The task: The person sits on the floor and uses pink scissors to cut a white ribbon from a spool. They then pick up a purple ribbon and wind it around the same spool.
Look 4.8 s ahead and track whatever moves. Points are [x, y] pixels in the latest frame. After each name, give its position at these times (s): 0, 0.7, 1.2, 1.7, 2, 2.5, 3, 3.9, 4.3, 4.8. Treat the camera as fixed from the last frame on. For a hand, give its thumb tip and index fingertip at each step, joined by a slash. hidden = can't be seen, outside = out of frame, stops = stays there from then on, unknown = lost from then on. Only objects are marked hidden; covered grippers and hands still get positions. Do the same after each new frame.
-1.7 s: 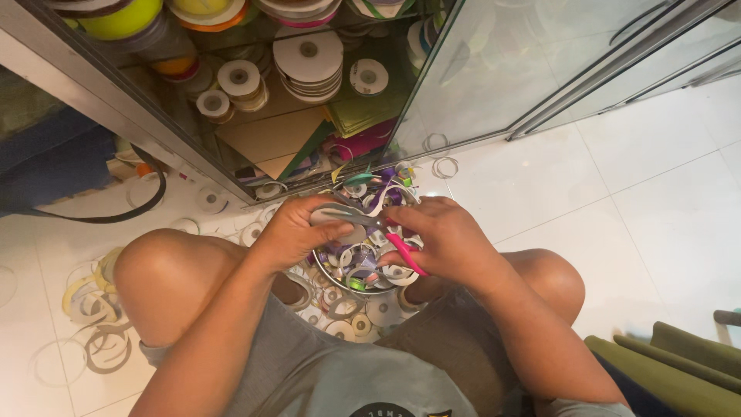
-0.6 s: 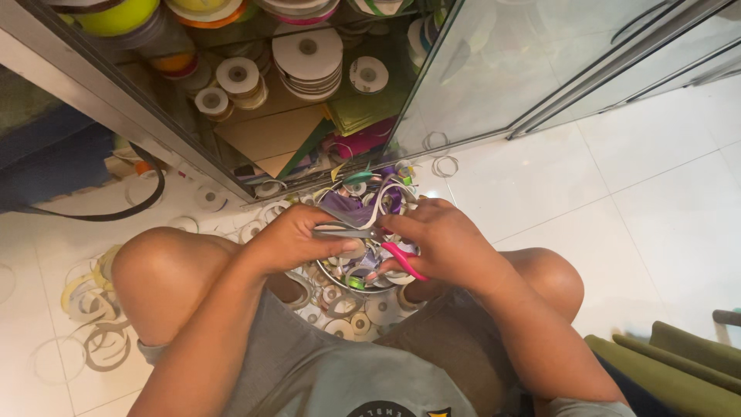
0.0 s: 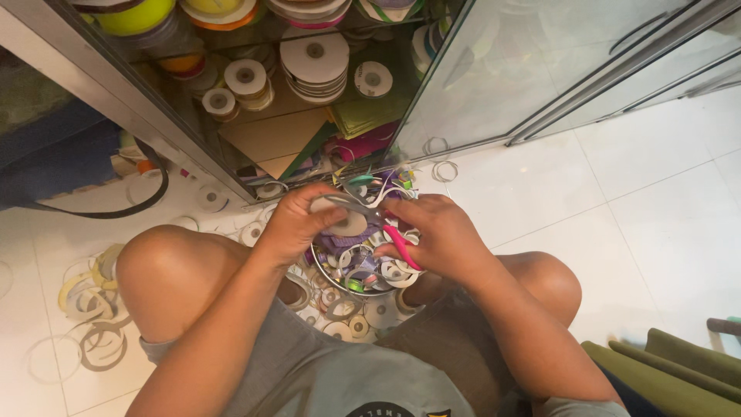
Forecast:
pink-handled scissors: [387, 226] [384, 229] [382, 235] [378, 241] [378, 238] [383, 233] [395, 210] [386, 230] stops
white spool of blue ribbon: [338, 217] [339, 221] [339, 227] [336, 233] [334, 232] [334, 232] [355, 234] [335, 219] stops
left hand: [346, 214]/[342, 197] [352, 228]/[351, 212] [355, 241]/[355, 227] [355, 250]/[359, 236] [355, 248]/[356, 234] [340, 241]/[342, 223] [368, 236]/[363, 223] [350, 223]/[341, 209] stops
right hand: [376, 253]/[380, 208] [380, 258]/[384, 212] [381, 262]/[382, 216] [377, 264]/[378, 221] [380, 256]/[379, 221] [383, 251]/[382, 218] [372, 251]/[376, 213] [378, 270]/[382, 218] [378, 268]/[381, 216] [380, 258]/[385, 216]

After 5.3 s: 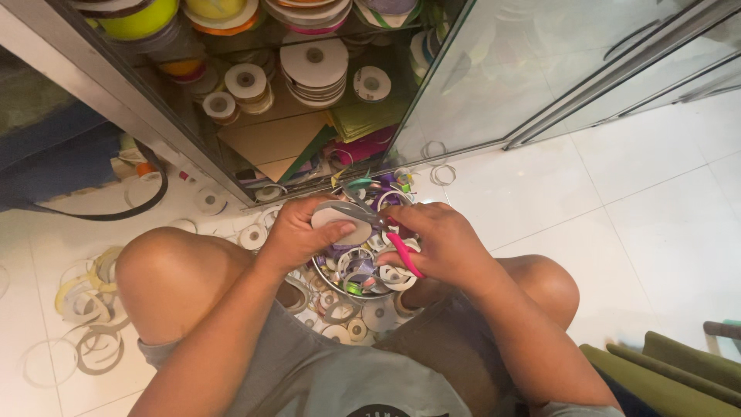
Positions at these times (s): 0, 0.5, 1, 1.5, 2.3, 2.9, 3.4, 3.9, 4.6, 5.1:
white spool of blue ribbon: [342, 224] [343, 228] [344, 234] [345, 240] [339, 225] [337, 229] [338, 232] [338, 222] [335, 226] [333, 228]
left hand: [356, 230]/[350, 213] [360, 237]/[356, 225] [361, 245]/[355, 236] [361, 253]/[356, 241] [359, 232]/[349, 218] [359, 242]/[352, 227] [355, 244]/[352, 228] [356, 232]/[352, 216] [354, 240]/[354, 219] [352, 245]/[352, 227]

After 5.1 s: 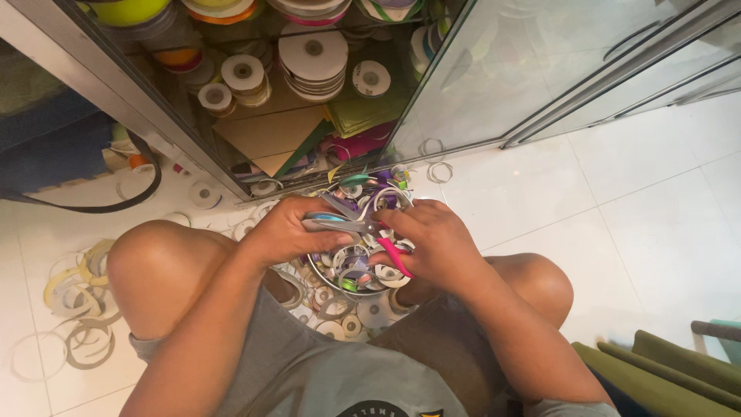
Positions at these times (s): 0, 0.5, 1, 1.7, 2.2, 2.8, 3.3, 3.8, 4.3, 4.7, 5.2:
pink-handled scissors: [376, 235] [384, 232] [417, 200] [388, 203] [404, 195] [385, 214] [386, 218] [434, 209] [460, 213] [472, 224] [469, 231]
white spool of blue ribbon: [331, 224] [331, 227] [336, 191] [335, 192] [369, 209] [338, 201] [343, 206] [348, 177] [371, 68] [371, 71] [366, 79]
left hand: [350, 242]/[351, 223] [351, 245]/[353, 223] [299, 168]/[347, 159] [308, 194]/[328, 158] [353, 235]/[384, 210] [341, 205]/[339, 190] [344, 212]/[345, 195] [339, 182]/[341, 163] [374, 93]/[383, 62] [363, 101]/[379, 71] [352, 243]/[347, 209]
right hand: [372, 258]/[376, 216] [379, 251]/[383, 222] [389, 241]/[389, 193] [370, 233]/[363, 213] [381, 215]/[375, 204] [373, 247]/[386, 204] [377, 245]/[389, 209] [423, 237]/[432, 202] [445, 245]/[455, 209] [460, 256]/[465, 208] [458, 255]/[463, 213]

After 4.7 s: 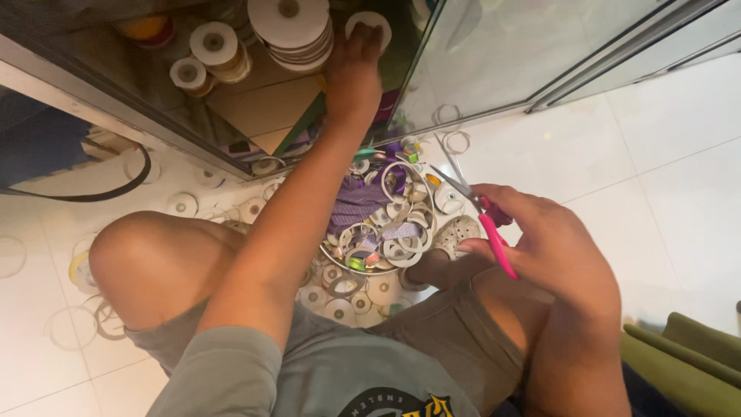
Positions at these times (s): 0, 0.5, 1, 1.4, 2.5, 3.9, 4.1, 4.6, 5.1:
pink-handled scissors: [480, 211] [478, 210] [494, 210] [525, 193] [352, 236] [322, 234] stops
cream spool of dark ribbon: hidden hidden hidden hidden [344, 191] [341, 192] [349, 184] [321, 130] [308, 125]
purple cloth: [358, 200] [358, 200] [352, 183] [339, 198] [335, 229] [424, 168] [434, 139] [375, 154] [368, 184]
left hand: [362, 66]/[378, 29] [359, 222]/[353, 186] [362, 188]/[353, 189] [385, 210]/[387, 204] [323, 173]/[329, 171] [329, 182]/[331, 190] [336, 173]/[338, 181] [298, 111]/[306, 109] [257, 96]/[317, 67]
right hand: [464, 250]/[471, 194] [462, 248]/[470, 198] [471, 254]/[479, 201] [491, 246]/[502, 192] [329, 250]/[337, 187] [411, 159]/[411, 148] [437, 139]/[450, 129] [371, 134]/[381, 100] [335, 146]/[330, 113]

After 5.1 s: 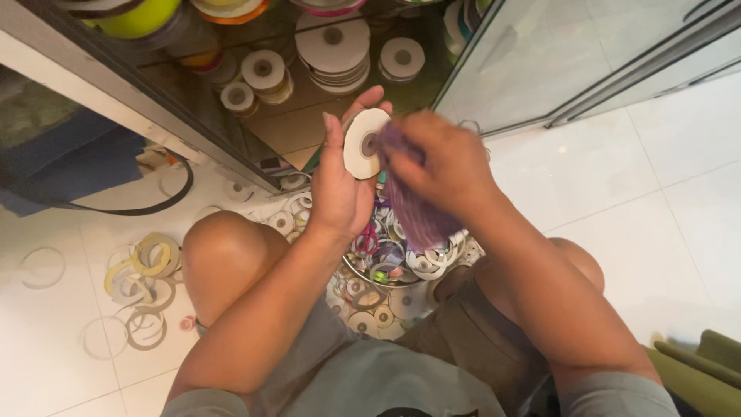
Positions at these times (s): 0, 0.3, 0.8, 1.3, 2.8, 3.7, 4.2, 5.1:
cream spool of dark ribbon: [367, 144] [363, 141] [357, 139] [381, 137] [376, 145] [352, 129] [359, 128] [408, 131]
purple cloth: [419, 197] [396, 212] [441, 190] [388, 162] [385, 149] [369, 171] [397, 209] [418, 186]
left hand: [326, 119]/[375, 92] [317, 120]/[362, 87] [299, 115]/[358, 87] [349, 127]/[377, 91] [336, 118]/[372, 93] [306, 98]/[349, 72] [323, 105]/[355, 78] [400, 143]/[377, 149]
right hand: [388, 162]/[385, 132] [373, 174]/[368, 149] [417, 157]/[411, 129] [390, 184]/[368, 167] [392, 193]/[369, 140] [389, 202]/[356, 157] [381, 184]/[348, 138] [418, 175]/[418, 110]

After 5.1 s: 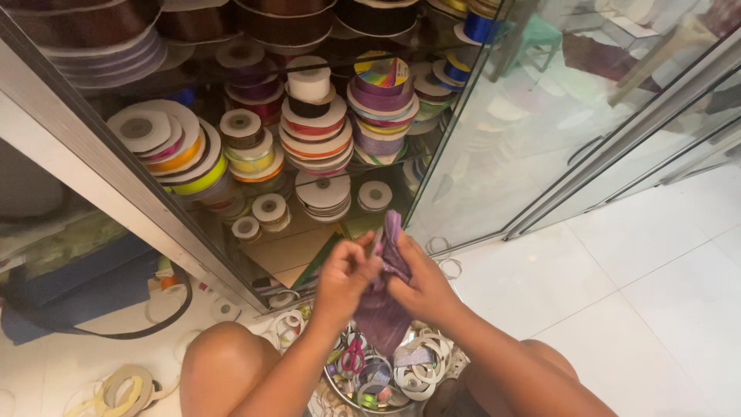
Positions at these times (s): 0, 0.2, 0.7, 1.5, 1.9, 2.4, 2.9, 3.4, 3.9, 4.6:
cream spool of dark ribbon: [376, 249] [377, 247] [353, 264] [328, 252] [355, 258] [361, 263] [362, 262] [374, 289] [375, 287] [376, 300]
purple cloth: [386, 290] [393, 285] [386, 301] [393, 336] [361, 340] stops
left hand: [371, 258]/[354, 263] [375, 256]/[366, 253] [326, 240]/[361, 223] [299, 230]/[334, 212] [357, 249]/[351, 231] [363, 249]/[354, 233] [358, 248]/[357, 230] [354, 248]/[397, 261] [360, 250]/[399, 276] [361, 248]/[402, 296]
right hand: [389, 283]/[384, 233] [390, 281]/[381, 233] [371, 291]/[356, 244] [392, 326]/[365, 295] [383, 276]/[381, 266] [377, 279]/[375, 266] [378, 275]/[372, 263] [391, 266]/[386, 259] [388, 278]/[384, 271] [386, 279]/[382, 275]

